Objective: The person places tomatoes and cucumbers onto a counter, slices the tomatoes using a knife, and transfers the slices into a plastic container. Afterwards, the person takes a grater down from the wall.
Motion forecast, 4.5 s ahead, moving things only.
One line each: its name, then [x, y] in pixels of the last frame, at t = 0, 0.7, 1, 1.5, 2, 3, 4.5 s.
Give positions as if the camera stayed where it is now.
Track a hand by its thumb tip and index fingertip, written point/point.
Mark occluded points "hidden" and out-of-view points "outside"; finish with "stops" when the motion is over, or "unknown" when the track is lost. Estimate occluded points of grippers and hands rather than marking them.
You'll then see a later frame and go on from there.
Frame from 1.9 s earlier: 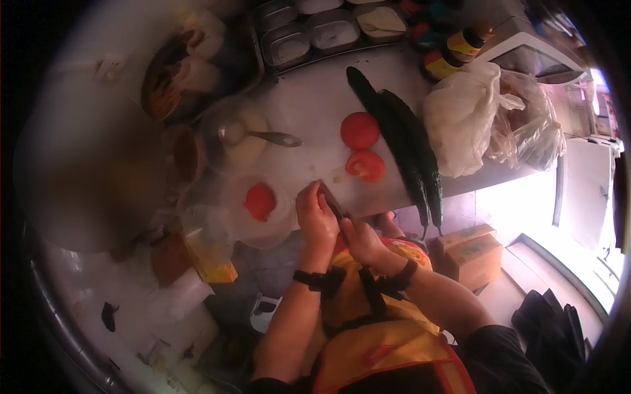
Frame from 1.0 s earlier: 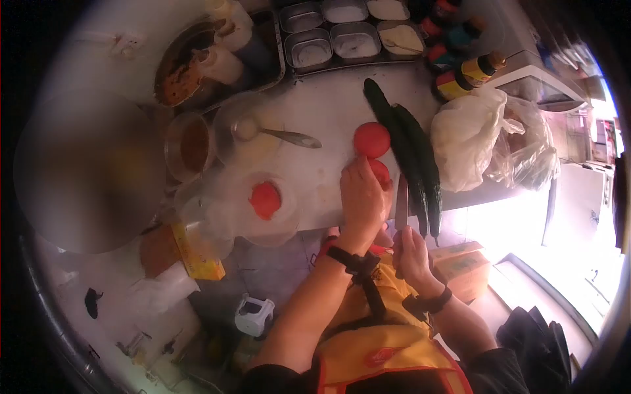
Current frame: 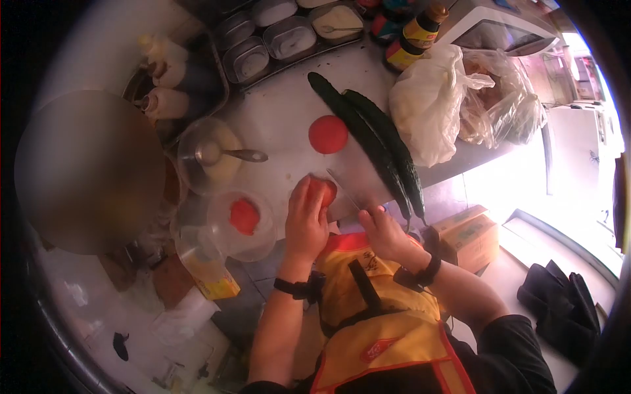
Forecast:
kitchen knife: [348, 193] [333, 193] [334, 194] [333, 194] [334, 197] [332, 198] [336, 201]
right hand: [363, 215]/[366, 219] [354, 215]/[350, 205] [357, 221]/[350, 210] [356, 219]/[351, 212] [350, 223]/[349, 211] [351, 221]/[344, 211] [358, 224]/[350, 213]

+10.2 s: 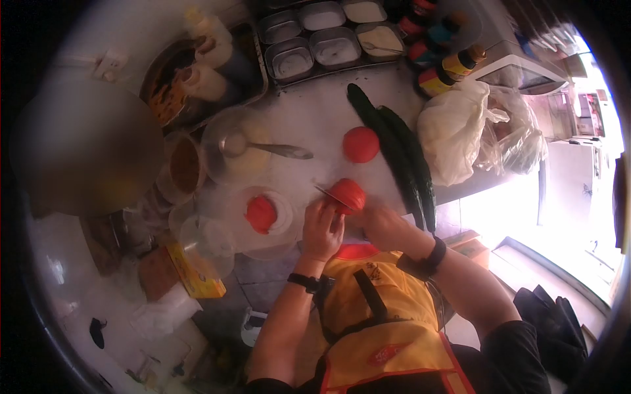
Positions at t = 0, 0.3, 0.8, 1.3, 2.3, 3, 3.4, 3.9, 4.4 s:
kitchen knife: [341, 203] [345, 208] [345, 214] [353, 214] [346, 211] [345, 215] [364, 210] [363, 218] [302, 239]
tomato half: [346, 196] [346, 196] [345, 196] [347, 195] [345, 196] [344, 195] [347, 195] [349, 198] [279, 229]
left hand: [341, 216]/[335, 202] [342, 217]/[335, 203] [341, 218]/[335, 204] [341, 215]/[334, 203] [333, 214]/[330, 205] [329, 214]/[329, 205] [333, 213]/[332, 195] [345, 208]/[359, 187] [289, 238]/[274, 213]
right hand: [365, 228]/[351, 217] [368, 229]/[354, 216] [363, 234]/[350, 222] [370, 230]/[370, 227] [364, 231]/[358, 225] [361, 235]/[355, 225] [377, 227]/[377, 235] [371, 221]/[363, 248] [322, 246]/[329, 265]

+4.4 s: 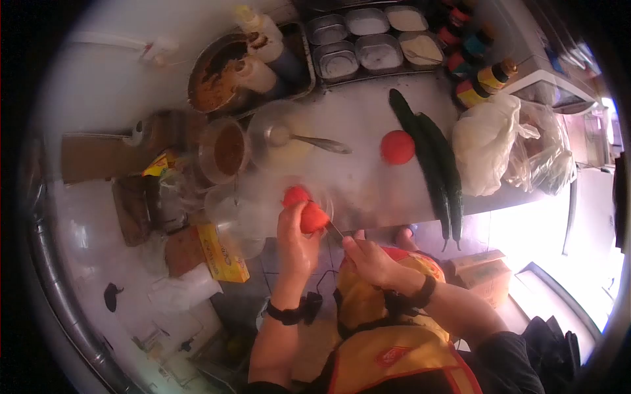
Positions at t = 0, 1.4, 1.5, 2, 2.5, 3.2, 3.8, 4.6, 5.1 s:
kitchen knife: [332, 229] [401, 200] [400, 200] [381, 176] [391, 194] [396, 192] [386, 194] [390, 201] [392, 202]
round red tomato: [397, 148] [381, 176] [380, 176] [381, 176] [374, 181] [376, 195] stops
tomato half: hidden hidden hidden hidden [389, 178] [409, 163] stops
left hand: [321, 226]/[310, 200] [386, 197]/[376, 166] [384, 196]/[370, 169] [383, 190]/[376, 170] [384, 189]/[372, 171] [383, 207]/[380, 181] [382, 208]/[383, 187] [382, 205]/[380, 187] [382, 206]/[376, 187]
right hand: [350, 237]/[354, 257] [416, 221]/[415, 229] [411, 214]/[412, 222] [398, 218]/[393, 196] [397, 214]/[394, 205] [408, 213]/[411, 215] [397, 226]/[395, 216] [395, 230]/[395, 217] [402, 228]/[404, 225]

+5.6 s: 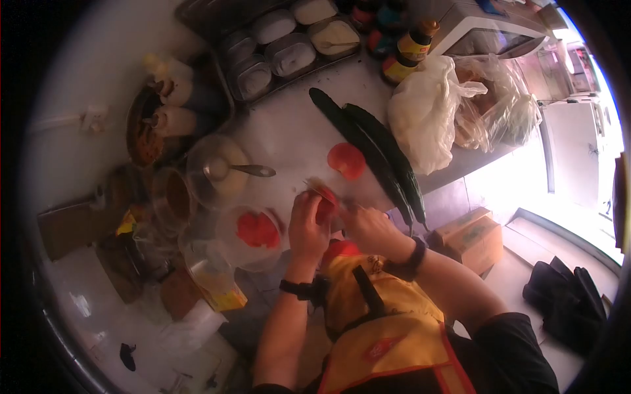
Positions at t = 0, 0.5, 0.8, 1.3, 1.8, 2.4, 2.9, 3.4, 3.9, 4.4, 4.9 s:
kitchen knife: [331, 198] [335, 207] [326, 203] [342, 211] [336, 211] [336, 208] [339, 216] [323, 203] [339, 219] [330, 213] [334, 219]
left hand: [328, 212]/[320, 195] [327, 217]/[312, 194] [327, 217]/[311, 194] [325, 217]/[313, 195] [326, 217]/[310, 196] [326, 216]/[312, 197] [326, 217]/[311, 199] [326, 216]/[313, 199] [326, 216]/[310, 199] stops
right hand: [350, 229]/[349, 223] [357, 229]/[362, 228] [347, 229]/[345, 220] [352, 232]/[350, 225] [350, 234]/[349, 227] [350, 232]/[341, 222] [357, 236]/[355, 230] [345, 232]/[335, 227] [355, 235]/[355, 232] [349, 238]/[342, 227] [352, 235]/[348, 231]

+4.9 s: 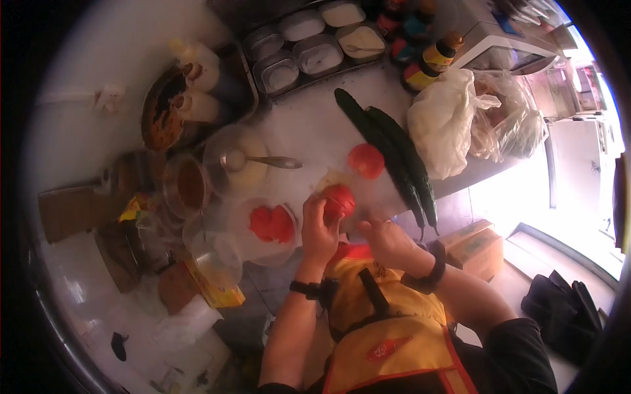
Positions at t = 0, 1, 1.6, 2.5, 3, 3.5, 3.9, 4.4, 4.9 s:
kitchen knife: [351, 217] [351, 216] [347, 212] [347, 214] [347, 214] [342, 210] [347, 216] [339, 210] [344, 217]

